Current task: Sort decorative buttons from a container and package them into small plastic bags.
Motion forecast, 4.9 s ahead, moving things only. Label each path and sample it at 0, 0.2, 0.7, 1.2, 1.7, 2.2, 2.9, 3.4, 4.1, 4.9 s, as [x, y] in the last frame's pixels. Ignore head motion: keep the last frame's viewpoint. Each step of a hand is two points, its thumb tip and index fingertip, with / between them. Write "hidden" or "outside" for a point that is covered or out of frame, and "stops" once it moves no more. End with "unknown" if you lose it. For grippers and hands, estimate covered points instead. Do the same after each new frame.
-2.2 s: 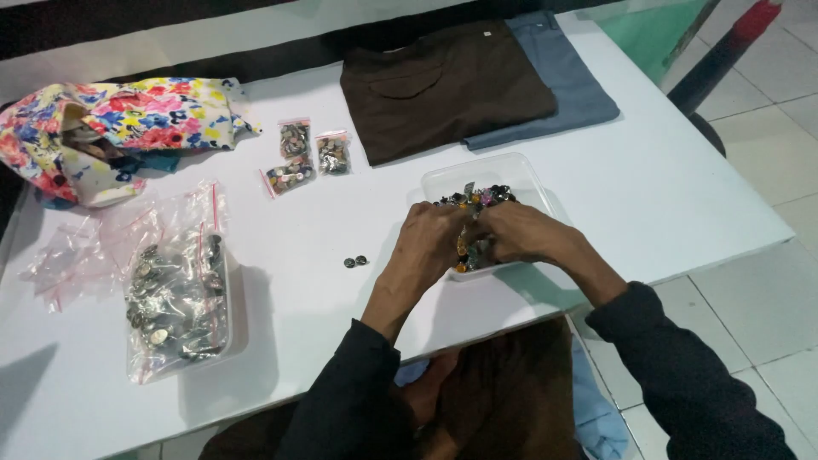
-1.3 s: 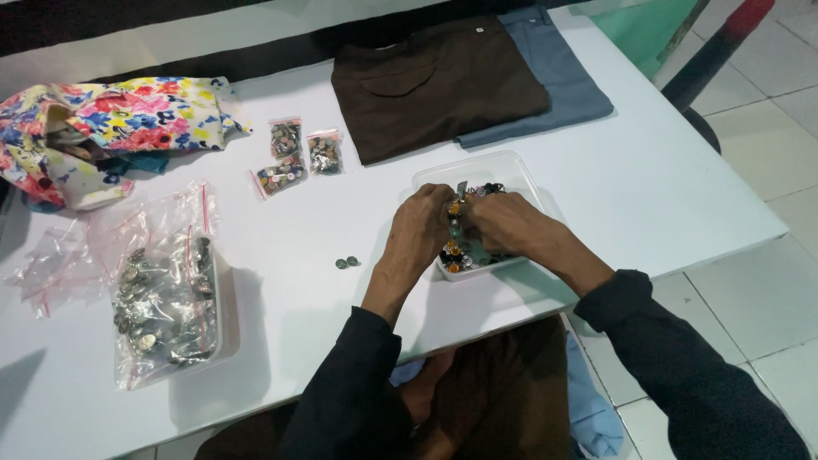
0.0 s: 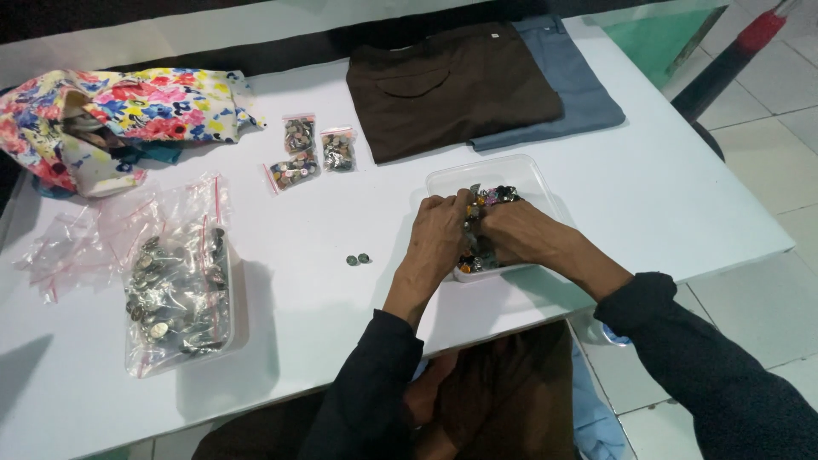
round dark metal button: hidden hidden hidden hidden hidden hidden hidden hidden [470, 209] [354, 274]
round dark metal button: hidden hidden hidden hidden hidden hidden hidden hidden [478, 207] [365, 271]
left hand: [452, 227]/[470, 207] [454, 231]/[471, 208] [454, 228]/[470, 211] [468, 227]/[478, 208] [473, 230]/[480, 217] [471, 227]/[479, 223] [473, 228]/[478, 224] [471, 224]/[476, 225] [472, 213]/[474, 207] [348, 280]/[348, 274]
right hand: [497, 241]/[496, 241] [498, 240]/[499, 240] [491, 241]/[487, 236] [495, 223]/[473, 219] [489, 226]/[475, 223] [480, 235]/[475, 213] [521, 220]/[519, 222] [501, 222]/[492, 207] [482, 210]/[476, 199] [371, 272]/[366, 266]

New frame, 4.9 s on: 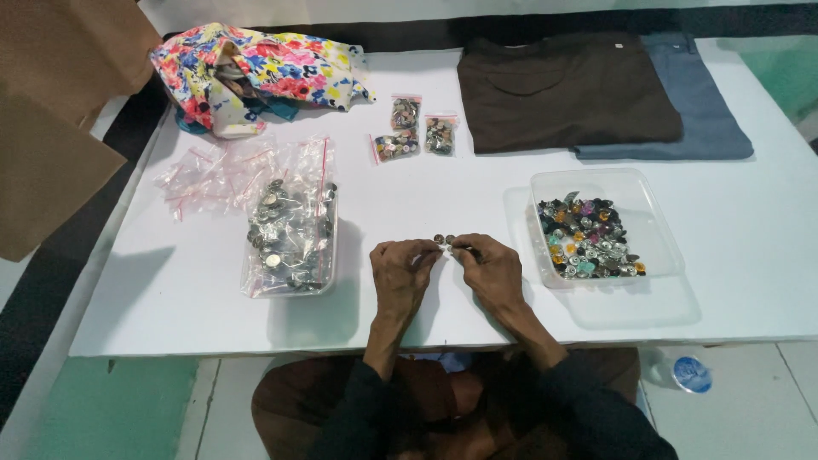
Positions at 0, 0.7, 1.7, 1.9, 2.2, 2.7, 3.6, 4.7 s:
round dark metal button: [450, 248] [451, 250] [465, 258] stops
left hand: [435, 252]/[437, 246] [435, 256]/[433, 240] [569, 244]/[595, 230] [587, 237]/[610, 212] [582, 233]/[604, 218] [593, 236]/[610, 216] [607, 224]/[627, 215] [590, 219]/[603, 208]
right hand: [457, 250]/[454, 242] [460, 251]/[458, 242] [627, 231]/[625, 226] [641, 222]/[627, 213] [630, 231]/[611, 229] [619, 232]/[609, 229] [625, 227]/[607, 225] [626, 218]/[621, 208]

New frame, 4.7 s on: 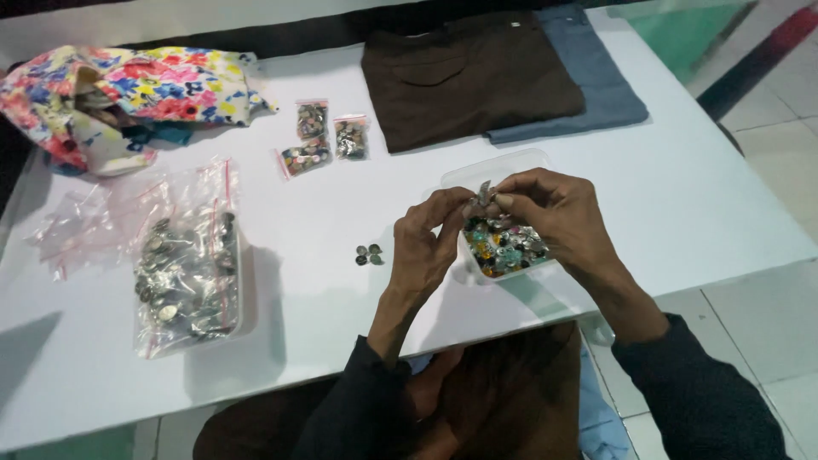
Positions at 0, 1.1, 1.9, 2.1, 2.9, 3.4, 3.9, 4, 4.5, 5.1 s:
round dark metal button: [473, 201] [359, 266] [359, 272] [379, 267] stops
round dark metal button: [493, 197] [374, 265] [375, 269] [392, 265] stops
left hand: [466, 206]/[474, 194] [359, 271]/[359, 261] [360, 277]/[356, 264] [368, 276]/[354, 265] [501, 226]/[516, 220] [517, 223]/[522, 199] [515, 200]/[522, 193] [513, 199]/[522, 190] [519, 191]/[523, 183] [519, 196]/[524, 183]
right hand: [497, 199]/[494, 190] [381, 262]/[379, 255] [382, 268]/[382, 259] [385, 264]/[385, 256] [550, 215]/[547, 219] [532, 201]/[530, 197] [538, 227]/[531, 223] [538, 223]/[529, 220] [546, 193]/[532, 182] [540, 194]/[530, 184]

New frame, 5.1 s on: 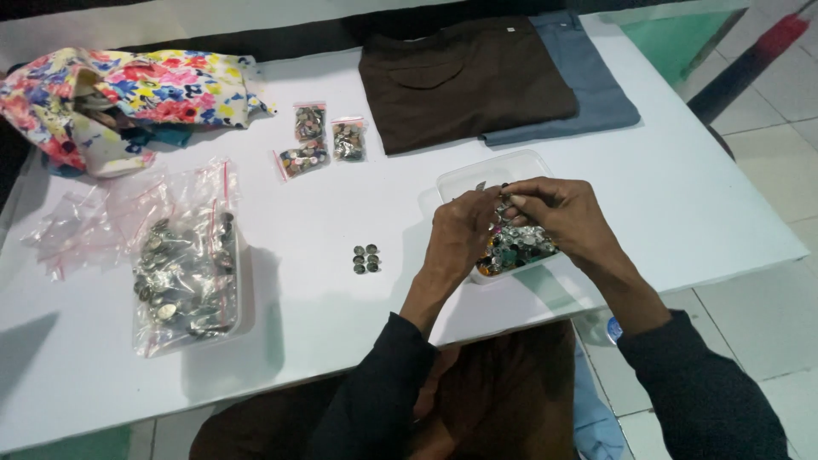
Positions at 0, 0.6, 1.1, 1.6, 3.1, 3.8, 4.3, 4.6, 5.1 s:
round dark metal button: [493, 194] [351, 290] [347, 284] [345, 290] hidden hidden hidden hidden hidden
round dark metal button: [505, 198] [379, 279] [375, 279] [375, 283] hidden hidden hidden hidden hidden
left hand: [494, 202]/[499, 190] [364, 288]/[363, 284] [365, 282]/[365, 274] [367, 288]/[363, 277] outside/[112, 457] [160, 252]/[145, 239] [165, 251]/[163, 249] [144, 246]/[145, 244] [158, 248]/[134, 242]
right hand: [513, 200]/[504, 190] [389, 275]/[385, 270] [387, 276]/[386, 269] [384, 282]/[385, 272] [247, 298]/[236, 288] [175, 227]/[171, 212] [190, 227]/[185, 227] [175, 226]/[172, 226] [162, 213]/[160, 210]

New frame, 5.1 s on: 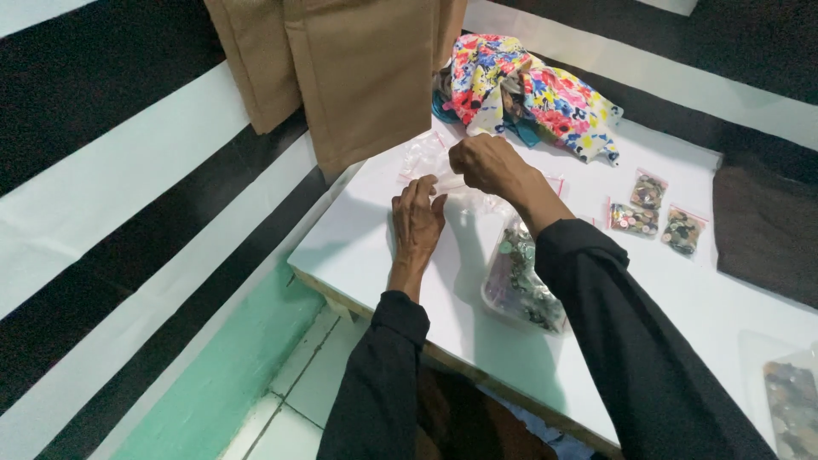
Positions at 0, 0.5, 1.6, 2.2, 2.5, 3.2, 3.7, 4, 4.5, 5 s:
small clear zip bag with red seal: [450, 183] [467, 164] [560, 247] [661, 333] [649, 337] [644, 332] [649, 323] [649, 334] [647, 321] [651, 323]
left hand: [443, 195]/[437, 181] [434, 199]/[431, 195] [528, 243]/[510, 243] [638, 332]/[633, 321] [636, 347]/[625, 337] [646, 352]/[659, 348] [631, 344]/[646, 340] [635, 344]/[646, 344] [645, 352]/[659, 351] [642, 350]/[650, 344]
right hand: [465, 172]/[464, 169] [471, 162]/[467, 158] [603, 234]/[593, 244] [712, 345]/[694, 333] [684, 332]/[675, 329] [659, 353]/[661, 338] [651, 351]/[674, 333] [665, 355]/[687, 338] [659, 357]/[679, 334] [673, 364]/[675, 343]

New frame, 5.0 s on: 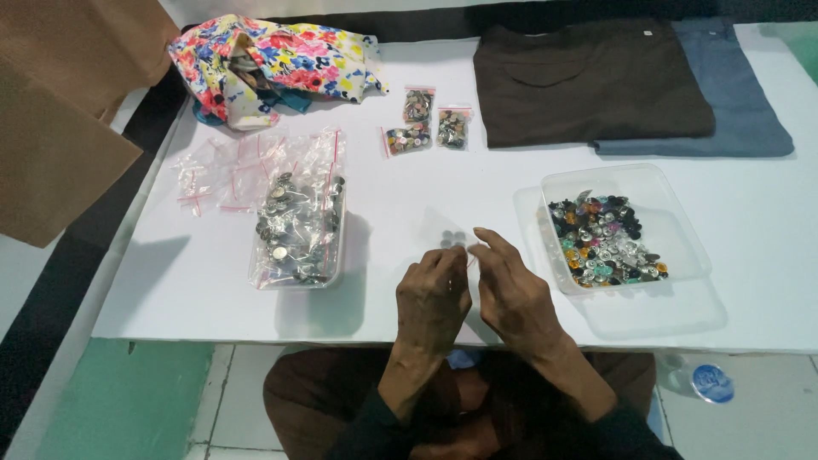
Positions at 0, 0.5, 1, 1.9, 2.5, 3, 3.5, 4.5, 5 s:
small clear zip bag with red seal: [454, 239] [474, 267] [479, 257] [475, 260] [441, 248] [422, 254] [427, 245] [414, 251] [411, 248]
round dark metal button: [470, 268] [470, 268] [470, 268] [470, 268] [470, 268] [470, 268] [467, 255] [391, 269] [390, 263]
left hand: [463, 264]/[465, 257] [453, 268]/[462, 254] [459, 269]/[467, 263] [462, 273]/[475, 264] [425, 258]/[433, 248] [407, 265]/[419, 254] [417, 251]/[418, 246] [407, 247]/[406, 247] [399, 242]/[400, 246]
right hand: [484, 267]/[468, 250] [486, 269]/[466, 268] [490, 271]/[469, 269] [505, 269]/[492, 276] [459, 253]/[437, 229] [469, 260]/[467, 246] [474, 261]/[469, 250] [452, 233]/[442, 229] [449, 253]/[442, 247]

